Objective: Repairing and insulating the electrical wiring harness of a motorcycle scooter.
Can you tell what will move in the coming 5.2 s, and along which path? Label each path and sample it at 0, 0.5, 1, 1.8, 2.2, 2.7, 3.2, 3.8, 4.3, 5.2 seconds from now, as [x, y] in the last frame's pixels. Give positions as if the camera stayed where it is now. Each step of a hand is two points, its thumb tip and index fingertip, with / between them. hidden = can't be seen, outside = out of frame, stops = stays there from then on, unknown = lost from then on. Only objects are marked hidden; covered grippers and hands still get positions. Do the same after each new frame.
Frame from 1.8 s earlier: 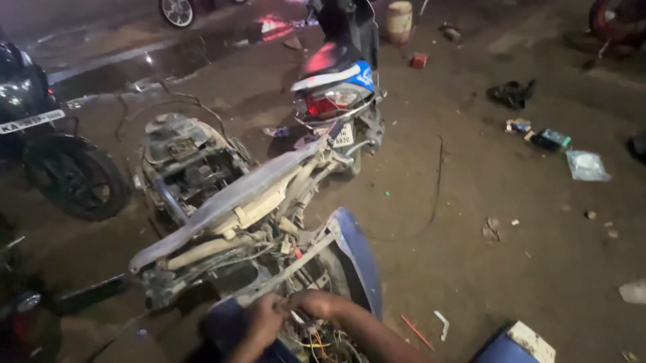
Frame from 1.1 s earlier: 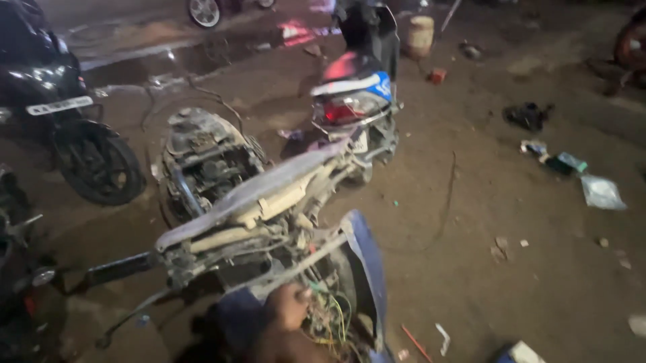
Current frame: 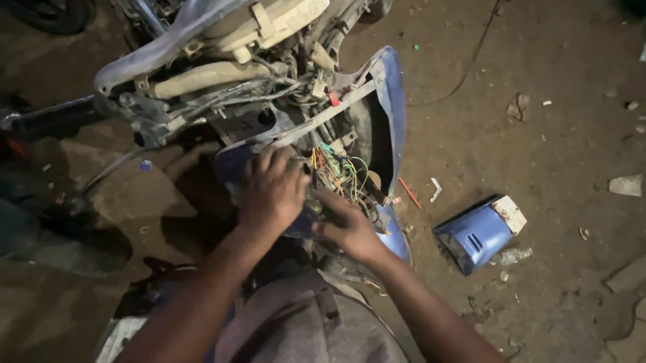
roll of black electrical tape: hidden hidden hidden hidden [342, 192] hidden hidden hidden [334, 191] [310, 175]
bundle of multicolored wires: [333, 173] [332, 169] [328, 173] [314, 182] [314, 182] [313, 181] [313, 184] [321, 183] [324, 183] [324, 199]
left hand: [307, 178]/[297, 166] [304, 175]/[299, 171] [309, 166]/[304, 171] [283, 164]/[295, 175] [296, 170]/[300, 177] [296, 174]/[302, 180] [298, 182]/[304, 186] [311, 179]/[317, 183] [309, 182]/[314, 187] [312, 188]/[309, 180]
right hand: [316, 229]/[313, 190] [339, 211]/[333, 177] [343, 198]/[337, 175] [330, 197]/[311, 161] [337, 188]/[317, 149] [331, 186]/[321, 150] [323, 175]/[325, 163] [328, 164]/[328, 168] [336, 166]/[340, 173] [321, 178]/[318, 162]

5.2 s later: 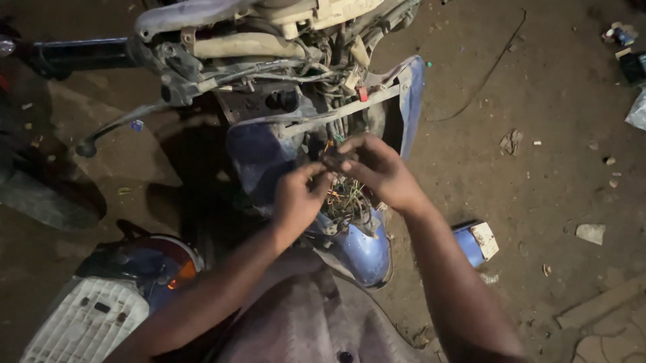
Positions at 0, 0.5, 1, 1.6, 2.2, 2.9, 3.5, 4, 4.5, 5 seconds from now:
roll of black electrical tape: [335, 162] [311, 165] [315, 162] [325, 162] [340, 173] [336, 184] [322, 161] [331, 175] [341, 178] [336, 147]
bundle of multicolored wires: [341, 189] [347, 197] [345, 187] [345, 198] [337, 168] [341, 166] [347, 195] [350, 173] [340, 165] [350, 191]
left hand: [332, 176]/[329, 167] [330, 175]/[331, 177] [332, 172]/[335, 177] [336, 184]/[323, 174] [326, 173]/[328, 179] [324, 175]/[324, 172] [334, 182]/[330, 176] [337, 171]/[329, 169] [320, 166]/[315, 166] [335, 180]/[329, 174]
right hand: [346, 167]/[345, 151] [321, 156]/[317, 145] [341, 180]/[347, 144] [337, 179]/[339, 148] [336, 183]/[341, 148] [333, 193]/[349, 179] [327, 157]/[334, 140] [347, 177]/[352, 162] [357, 188]/[356, 166] [351, 131]/[343, 138]

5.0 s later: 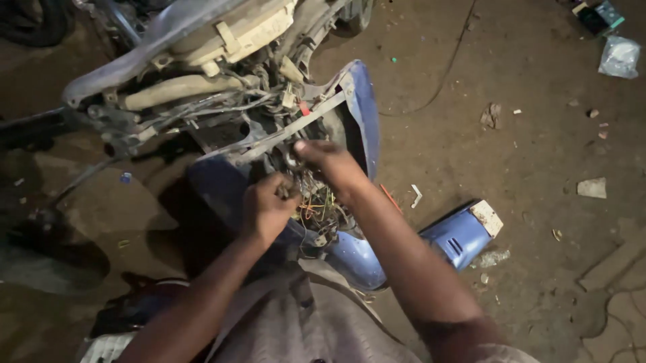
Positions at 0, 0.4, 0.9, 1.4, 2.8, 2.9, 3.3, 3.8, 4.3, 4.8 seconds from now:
roll of black electrical tape: [294, 160] [288, 166] [303, 186] [310, 173] hidden hidden hidden hidden hidden hidden
bundle of multicolored wires: [315, 200] [315, 206] [307, 194] [318, 201] [303, 196] [300, 190] [301, 197] [308, 187] stops
left hand: [298, 192]/[291, 188] [295, 186]/[285, 185] [288, 180]/[278, 179] [292, 175]/[301, 181] [294, 193]/[296, 202] [295, 185]/[300, 189] [288, 183]/[290, 185] [282, 172]/[282, 174] [291, 181]/[292, 170] [298, 184]/[296, 180]
right hand: [303, 143]/[299, 151] [296, 168]/[294, 158] [315, 193]/[311, 173] [332, 166]/[327, 165] [235, 186]/[246, 190] [274, 185]/[269, 191] [358, 235]/[346, 242] [328, 219]/[312, 206] [305, 199]/[313, 194] [314, 199]/[310, 198]

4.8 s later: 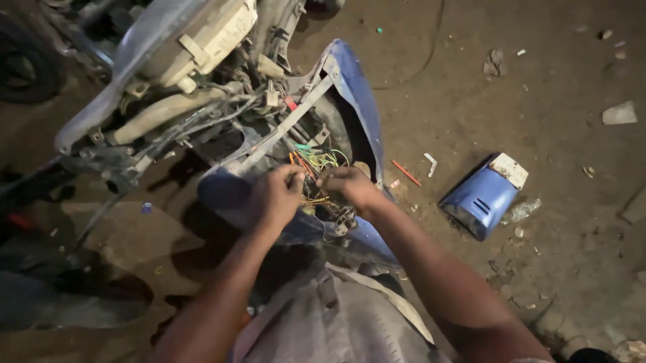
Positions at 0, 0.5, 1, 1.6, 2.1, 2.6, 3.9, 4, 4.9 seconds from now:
roll of black electrical tape: hidden hidden hidden [345, 208] [342, 206] [372, 192] [311, 173] [311, 172] [322, 175]
bundle of multicolored wires: [315, 172] [315, 173] [319, 177] [314, 179] [306, 184] [308, 181] [319, 193] [324, 198] [321, 193]
left hand: [303, 174]/[300, 170] [306, 172]/[309, 177] [306, 177]/[310, 180] [304, 182]/[313, 190] [290, 185]/[298, 188] [288, 183]/[291, 179] [300, 194]/[299, 187] [299, 192]/[304, 188] [306, 196]/[308, 195]
right hand: [323, 185]/[319, 185] [315, 181]/[315, 185] [323, 179]/[321, 186] [359, 163]/[337, 183] [351, 181]/[342, 185] [378, 173]/[363, 180] [312, 189]/[305, 174] [313, 190]/[308, 174] [327, 165]/[318, 153]

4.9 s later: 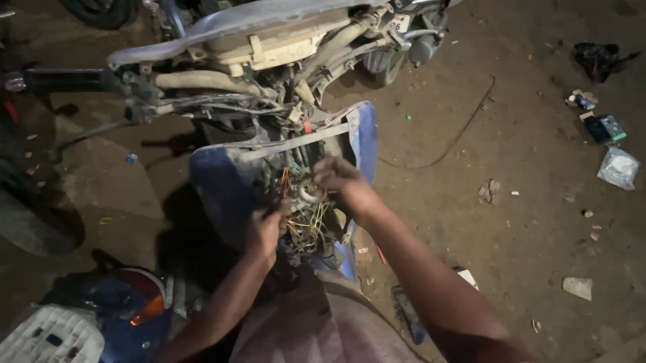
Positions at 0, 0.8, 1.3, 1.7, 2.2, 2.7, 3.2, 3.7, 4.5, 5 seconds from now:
roll of black electrical tape: [311, 190] [297, 200] [301, 196] [293, 187] [288, 194] [277, 197] [273, 204] [288, 206] [311, 208] [293, 189]
bundle of multicolored wires: [302, 210] [300, 217] [299, 217] [311, 219] [310, 218] [307, 218] [305, 215] [309, 212] [309, 216] [313, 217]
left hand: [287, 205]/[289, 206] [281, 207]/[284, 203] [286, 207]/[288, 203] [301, 207]/[302, 202] [296, 197]/[297, 207] [297, 201]/[298, 206] [295, 207]/[291, 218] [289, 200]/[293, 207] [298, 206]/[296, 207] [308, 201]/[299, 203]
right hand: [320, 182]/[317, 170] [293, 202]/[291, 190] [299, 209]/[295, 197] [302, 193]/[295, 176] [309, 189]/[304, 185] [308, 214]/[294, 196] [295, 217]/[284, 196] [305, 211]/[291, 194] [327, 192]/[324, 196] [294, 190]/[288, 186]

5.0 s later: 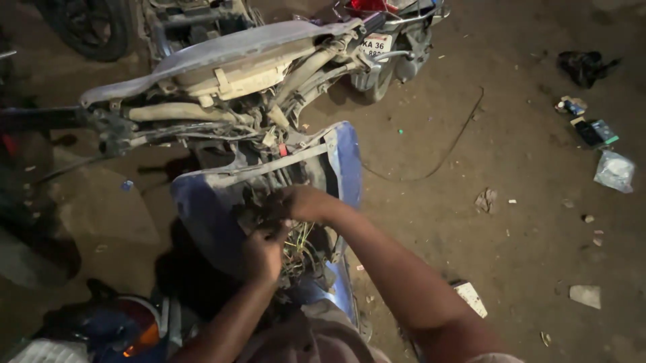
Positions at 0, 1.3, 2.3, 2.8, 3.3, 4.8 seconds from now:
roll of black electrical tape: [271, 213] [263, 200] [256, 183] [251, 187] [243, 193] [252, 202]
bundle of multicolored wires: [295, 239] [264, 214] [271, 222] stops
left hand: [288, 224]/[281, 225] [264, 211]/[252, 200] [266, 206]/[272, 202] [274, 217]/[277, 218] [257, 205]/[265, 204] [260, 204]/[258, 191]
right hand: [271, 214]/[266, 209] [286, 200]/[293, 191] [262, 198]/[262, 172] [248, 200]/[254, 184] [262, 176]/[268, 178] [279, 197]/[280, 199]

